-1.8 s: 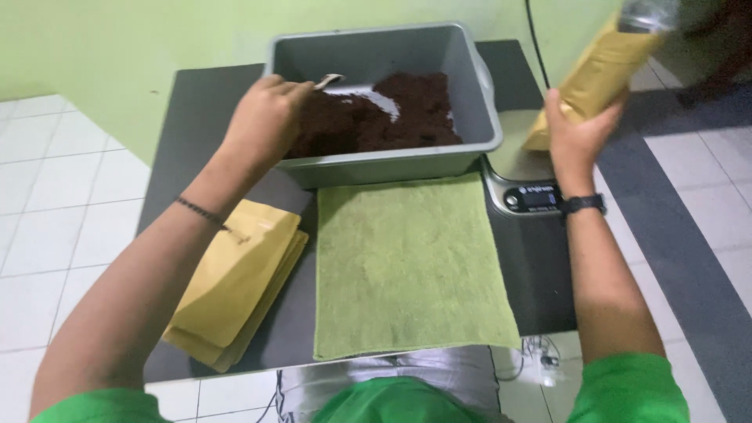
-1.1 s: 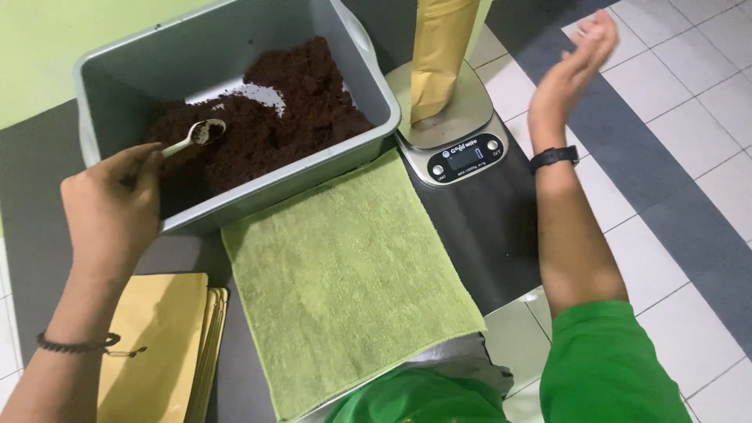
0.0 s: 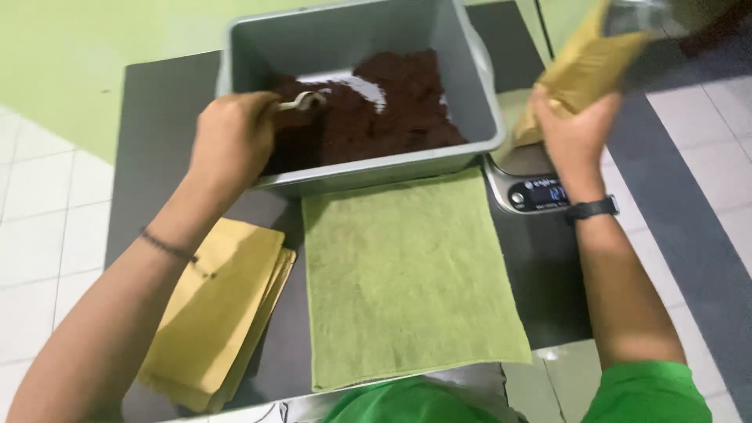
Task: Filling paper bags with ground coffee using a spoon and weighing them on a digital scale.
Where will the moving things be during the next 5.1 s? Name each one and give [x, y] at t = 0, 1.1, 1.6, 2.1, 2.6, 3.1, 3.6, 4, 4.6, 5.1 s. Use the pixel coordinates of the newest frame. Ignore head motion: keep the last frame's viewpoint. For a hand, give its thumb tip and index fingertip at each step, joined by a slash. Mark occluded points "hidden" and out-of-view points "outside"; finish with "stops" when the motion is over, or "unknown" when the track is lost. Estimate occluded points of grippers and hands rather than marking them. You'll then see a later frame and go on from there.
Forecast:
yellow paper coffee pouch: [584, 73] [424, 41] [423, 31] [507, 52] [576, 69] [565, 88] [565, 88] [570, 85] [608, 58] [419, 188]
white spoon: [290, 105] outside [274, 60] [285, 110] [298, 119] [302, 125] [301, 125] [284, 109] [264, 115] [246, 120]
left hand: [266, 109]/[278, 102] outside outside [257, 108]/[264, 106] [275, 119]/[279, 115] [276, 126]/[280, 126] [274, 126]/[277, 123] [256, 118]/[269, 109] [316, 125]/[290, 92] [368, 236]/[366, 227]
right hand: [541, 88]/[589, 83] [395, 85]/[437, 23] [397, 79]/[435, 24] unknown

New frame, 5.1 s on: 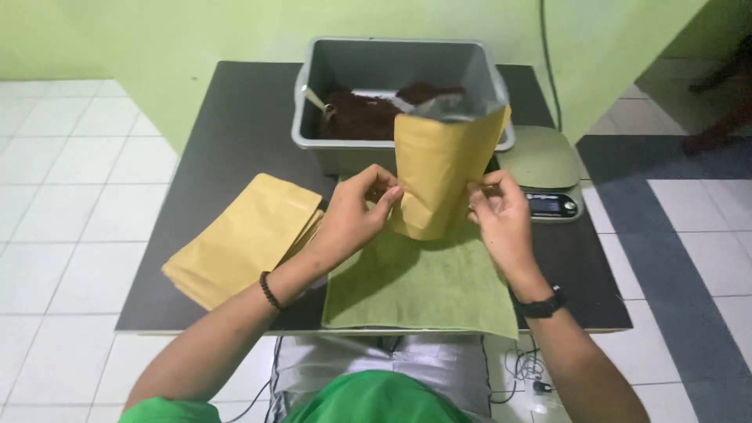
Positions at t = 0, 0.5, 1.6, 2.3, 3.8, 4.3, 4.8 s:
yellow paper coffee pouch: [444, 167] [431, 171] [439, 157] [437, 162] [436, 162] [447, 148] [449, 143]
left hand: [401, 190]/[399, 185] [386, 210]/[385, 204] [387, 210]/[385, 210] [386, 207]/[385, 206] [382, 201]/[386, 199] [384, 199]/[389, 195] [389, 195]/[391, 191]
right hand: [475, 192]/[479, 186] [442, 212]/[444, 209] [444, 212]/[444, 204] [449, 207]/[451, 204] [445, 198]/[449, 202] [447, 198]/[449, 196] [447, 201]/[446, 194]

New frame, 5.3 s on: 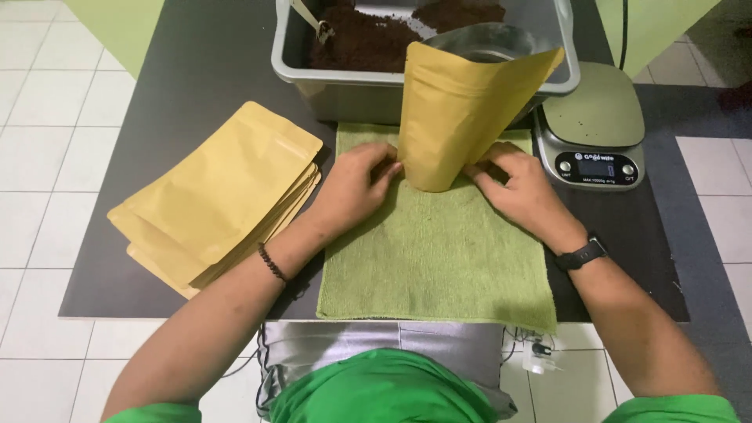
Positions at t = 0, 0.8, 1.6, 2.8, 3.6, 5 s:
yellow paper coffee pouch: [464, 108] [461, 118] [462, 109] [462, 115] [460, 149] [471, 235]
left hand: [399, 162]/[402, 156] [400, 165]/[399, 163] [399, 173]/[397, 167] [395, 169]/[395, 168] [400, 163]/[404, 136] [489, 225]/[479, 186]
right hand: [472, 167]/[471, 167] [469, 162]/[476, 164] [468, 168]/[464, 163] [464, 167]/[465, 172] [519, 152]/[517, 142] [520, 216]/[522, 210]

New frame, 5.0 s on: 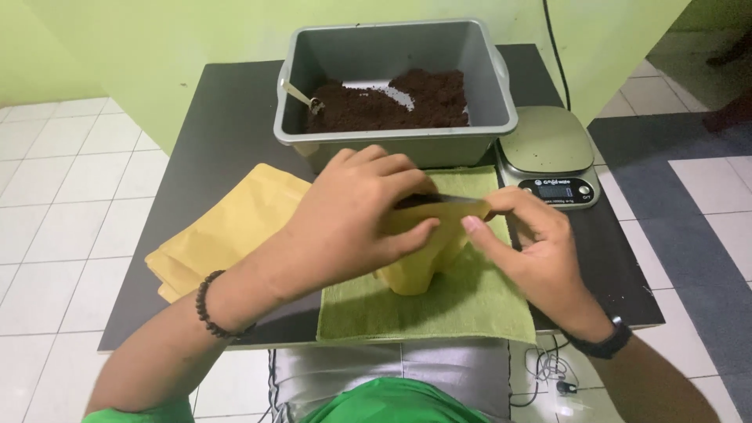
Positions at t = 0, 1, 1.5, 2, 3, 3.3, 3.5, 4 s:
yellow paper coffee pouch: [429, 241] [442, 245] [437, 246] [427, 243] [423, 233] [419, 229] [416, 227] [414, 220]
left hand: [437, 229]/[428, 201] [448, 219]/[427, 217] [441, 212]/[425, 213] [435, 209]/[414, 206] [402, 205]/[388, 208] [388, 198]/[370, 201] [385, 213]/[380, 194] [382, 206]/[380, 194]
right hand: [469, 224]/[469, 219] [472, 226]/[479, 230] [467, 225]/[475, 221] [462, 217]/[472, 223] [464, 212]/[474, 218] [468, 213]/[473, 213] [445, 221]/[450, 204] [438, 199]/[429, 202]

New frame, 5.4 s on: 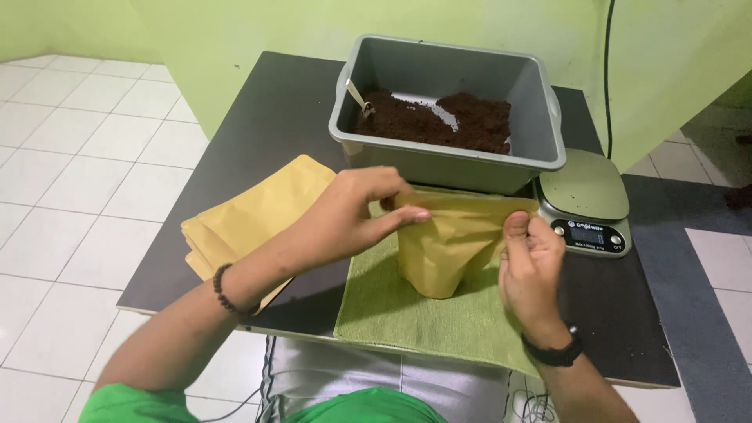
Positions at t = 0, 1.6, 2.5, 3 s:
yellow paper coffee pouch: [456, 241] [146, 68] [253, 29] [268, 25]
left hand: [427, 217]/[423, 208] [208, 98]/[185, 77] [288, 76]/[261, 58] [291, 84]/[258, 54]
right hand: [521, 215]/[499, 247] [451, 333]/[464, 276] unknown

